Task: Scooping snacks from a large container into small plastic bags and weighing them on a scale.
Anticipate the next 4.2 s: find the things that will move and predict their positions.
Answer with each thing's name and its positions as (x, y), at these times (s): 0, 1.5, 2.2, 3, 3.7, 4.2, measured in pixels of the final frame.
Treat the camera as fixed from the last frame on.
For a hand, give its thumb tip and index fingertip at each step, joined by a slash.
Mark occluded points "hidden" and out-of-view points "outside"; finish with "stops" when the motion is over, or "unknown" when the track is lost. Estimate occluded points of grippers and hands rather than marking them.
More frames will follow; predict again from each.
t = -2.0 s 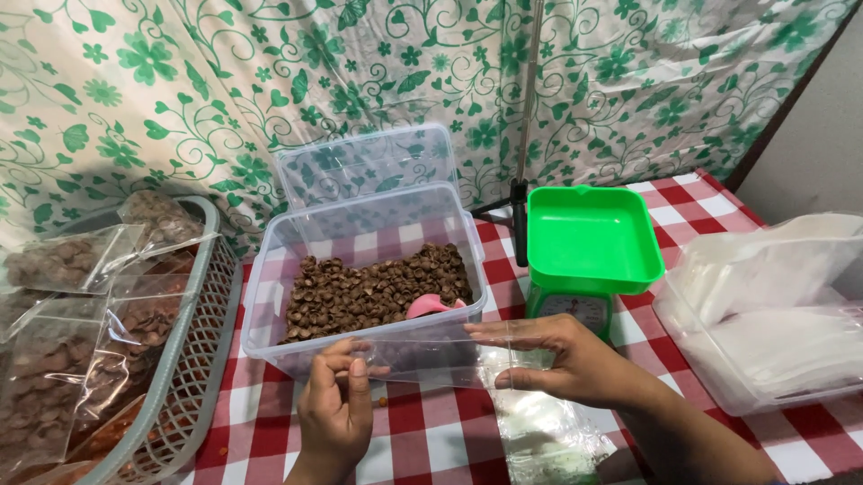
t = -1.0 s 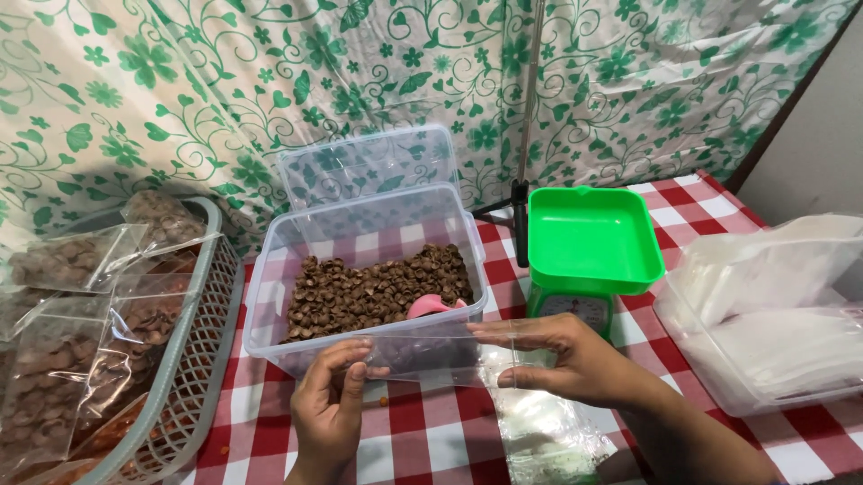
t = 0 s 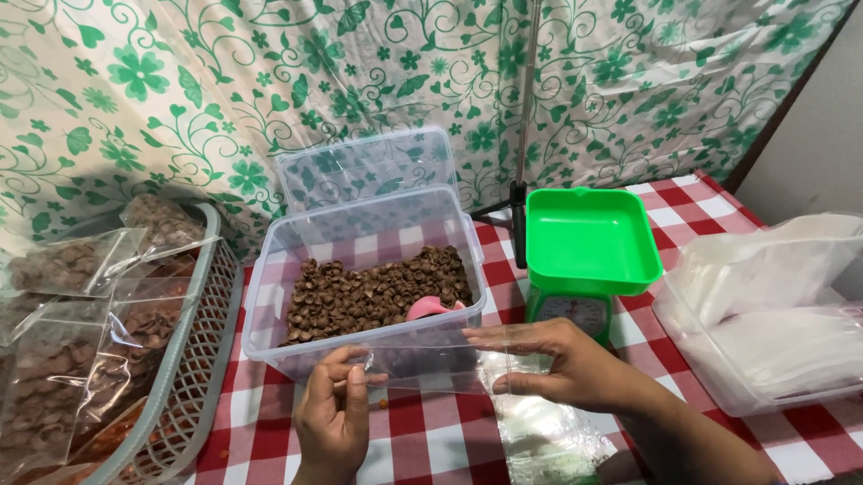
left hand: (355, 375)/(358, 380) (351, 371)/(359, 369) (350, 373)/(355, 381) (352, 371)/(357, 377) (487, 393)/(470, 352) (483, 364)/(480, 325)
right hand: (494, 392)/(468, 342) (488, 391)/(463, 343) (488, 396)/(463, 345) (495, 395)/(468, 342) (488, 384)/(468, 333) (497, 390)/(474, 381)

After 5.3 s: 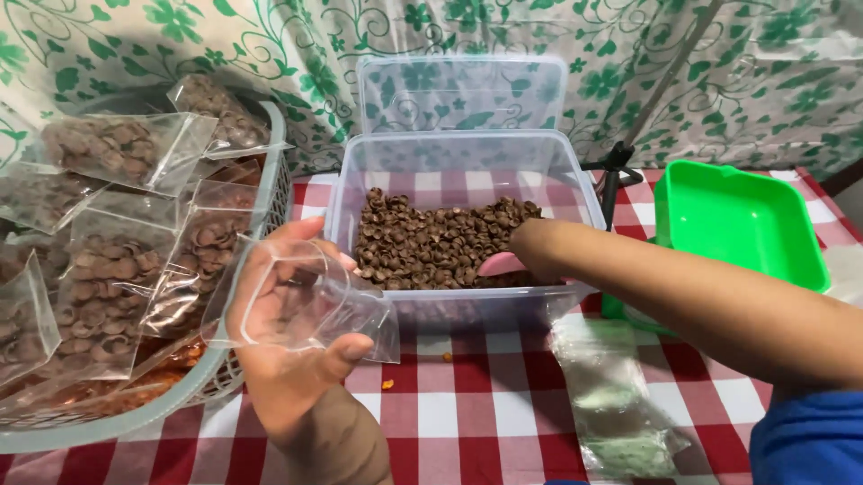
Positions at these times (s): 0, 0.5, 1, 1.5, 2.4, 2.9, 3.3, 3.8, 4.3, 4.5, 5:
small clear zip bag: (310, 307) (313, 289) (323, 293) (322, 292) (284, 278) (403, 203) (452, 205) (467, 195) (471, 198) (459, 237) (454, 200)
pink plastic scoop: (502, 264) (481, 217) (455, 223) (457, 226) (499, 203) (582, 164) (583, 118) (549, 102) (521, 130) (579, 96) (491, 96)
left hand: (368, 341)/(315, 227) (363, 319)/(318, 217) (366, 327)/(325, 217) (360, 338)/(323, 218) (255, 320)/(185, 196) (467, 190)/(441, 110) (512, 214)/(486, 152) (532, 193)/(487, 148) (521, 189)/(482, 150) (511, 198)/(476, 155) (497, 181)/(454, 150)
right hand: (550, 275)/(542, 272) (520, 207)/(511, 216) (432, 221)/(480, 234) (447, 229)/(474, 241) (529, 193)/(541, 211) (622, 151)/(635, 172) (605, 108)/(653, 119) (574, 77)/(599, 87) (536, 91)/(533, 87) (503, 140)/(503, 140) (555, 92)/(560, 117)

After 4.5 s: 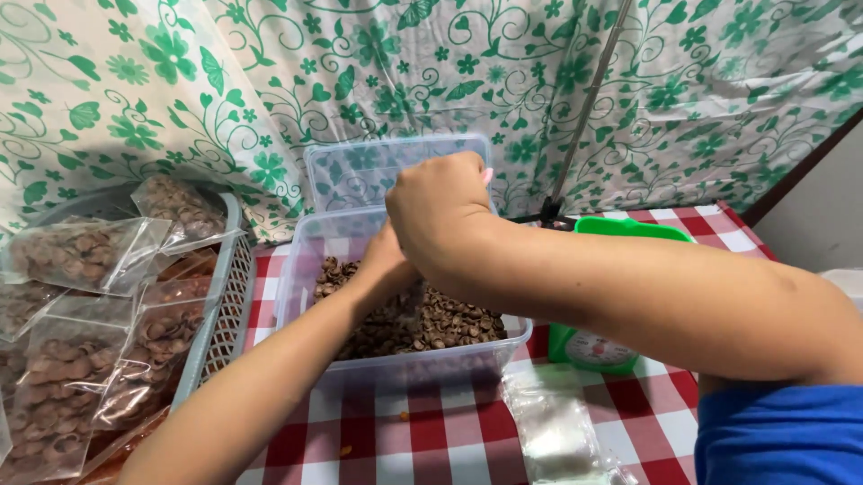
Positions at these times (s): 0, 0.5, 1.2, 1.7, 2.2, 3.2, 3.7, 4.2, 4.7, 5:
small clear zip bag: (405, 299) (394, 268) (344, 298) (326, 301) (321, 301) (364, 289) (396, 279) (392, 279) (392, 279) (385, 272)
pink plastic scoop: (485, 176) (399, 190) (396, 254) (395, 280) (401, 292) (478, 214) (466, 185) (434, 194) (463, 115) (410, 185)
left hand: (446, 261)/(416, 224) (428, 249)/(393, 223) (372, 283)/(328, 248) (363, 302)/(315, 264) (358, 302)/(307, 261) (410, 288)/(376, 235) (442, 273)/(398, 222) (434, 267)/(408, 235) (436, 262)/(402, 216) (428, 254)/(396, 219)
right hand: (427, 216)/(429, 215) (454, 182)/(460, 202) (428, 233)/(427, 239) (400, 300)/(409, 300) (417, 288)/(412, 290) (507, 201)/(505, 206) (486, 168)/(508, 180) (437, 166)/(447, 165) (423, 197)/(427, 193) (429, 144)/(446, 154)

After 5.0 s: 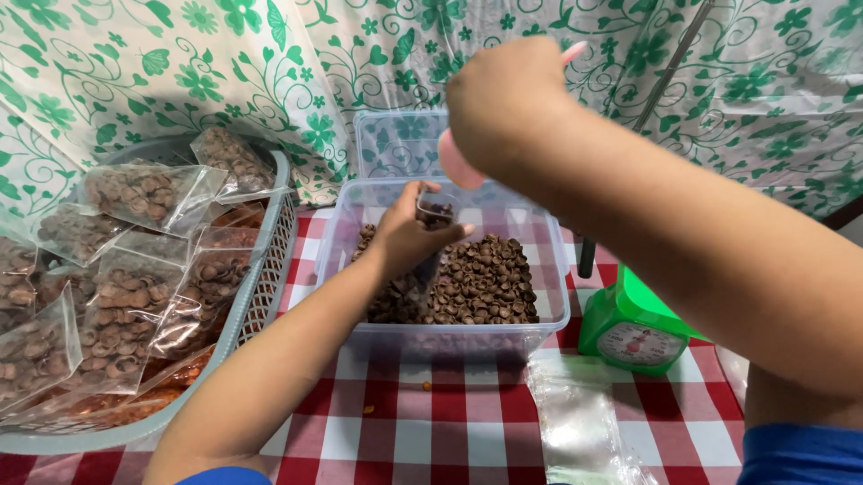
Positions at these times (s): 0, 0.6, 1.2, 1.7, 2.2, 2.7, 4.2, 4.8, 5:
small clear zip bag: (425, 245) (366, 257) (383, 251) (424, 252) (435, 237) (393, 229) (729, 223) (713, 240) (713, 240)
pink plastic scoop: (461, 159) (440, 256) (458, 234) (505, 146) (443, 139) (506, 250) hidden hidden (527, 323)
left hand: (472, 231)/(441, 194) (388, 241)/(346, 195) (413, 243)/(372, 193) (472, 242)/(441, 195) (473, 225)/(440, 187) (426, 199)/(384, 157) (821, 259)/(739, 177) (814, 265)/(689, 144) (713, 355)/(666, 266)
right hand: (486, 118)/(502, 130) (455, 232)/(454, 238) (490, 225)/(495, 228) (547, 118)/(576, 132) (504, 133)/(499, 154) (546, 250)/(542, 253) outside/(751, 448) (744, 484)/(734, 425) (699, 466)/(684, 421)

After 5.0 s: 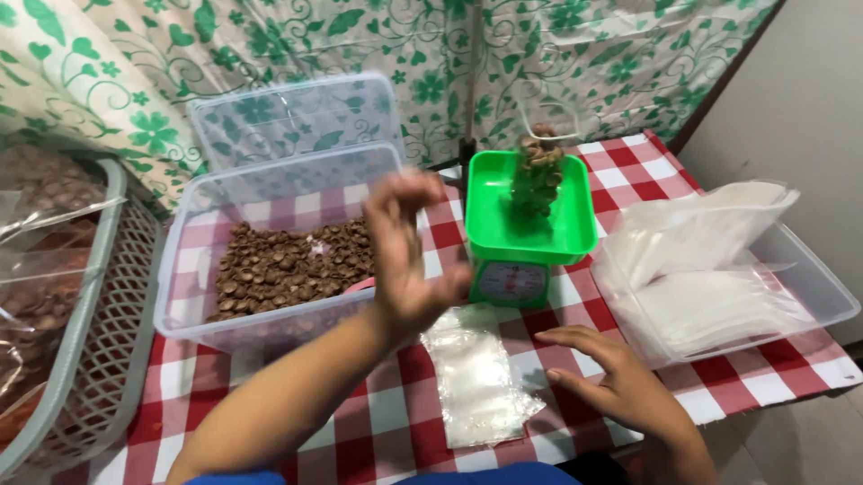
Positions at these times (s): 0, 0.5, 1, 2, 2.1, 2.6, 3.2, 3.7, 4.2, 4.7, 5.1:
small clear zip bag: (539, 170) (539, 170) (539, 170) (539, 170) (539, 170) (541, 160) (569, 141) (396, 348) (399, 344) (408, 356) (399, 359)
left hand: (462, 267)/(422, 192) (459, 393)/(445, 386) (455, 389)/(443, 385) (454, 384)/(440, 383) (453, 384)/(440, 381) (451, 383)/(437, 383) (448, 382)/(435, 381) (376, 399)/(369, 310) (388, 354)/(397, 321) (399, 352)/(405, 339) (399, 366)/(393, 350)
right hand: (552, 377)/(538, 340) (439, 390)/(444, 385) (438, 386)/(439, 381) (472, 386)/(457, 356) (505, 325)/(502, 279) (516, 170)/(594, 96) (533, 150)/(586, 89) (387, 395)/(364, 347) (392, 368)/(386, 337) (399, 366)/(401, 354) (398, 367)/(396, 364)

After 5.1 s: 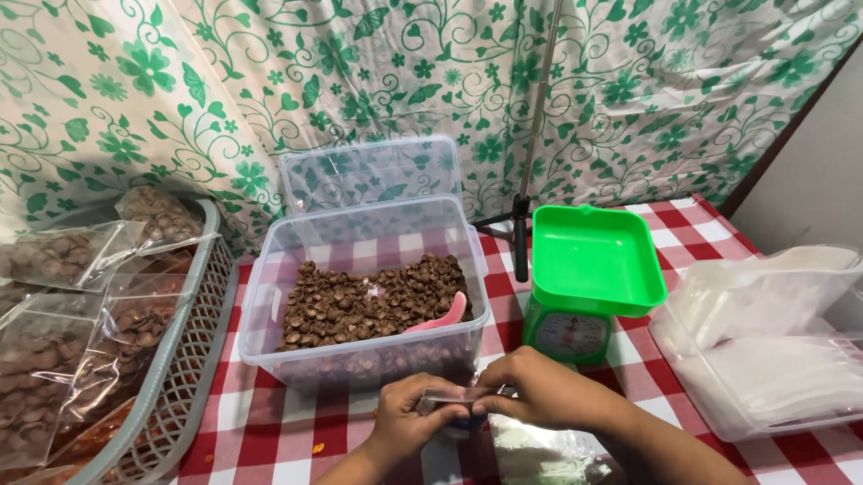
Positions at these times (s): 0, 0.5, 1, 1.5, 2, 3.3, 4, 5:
left hand: (467, 411)/(461, 394) (445, 406)/(449, 404) (448, 413)/(452, 411) (447, 415)/(450, 414) (443, 413)/(447, 412) (436, 412)/(435, 409) (435, 407)/(436, 408) (438, 409)/(443, 404)
right hand: (471, 411)/(467, 408) (468, 407)/(473, 407) (456, 416)/(461, 409) (457, 416)/(458, 410) (453, 414)/(456, 407) (446, 405)/(453, 403) (445, 405)/(455, 400) (449, 411)/(455, 402)

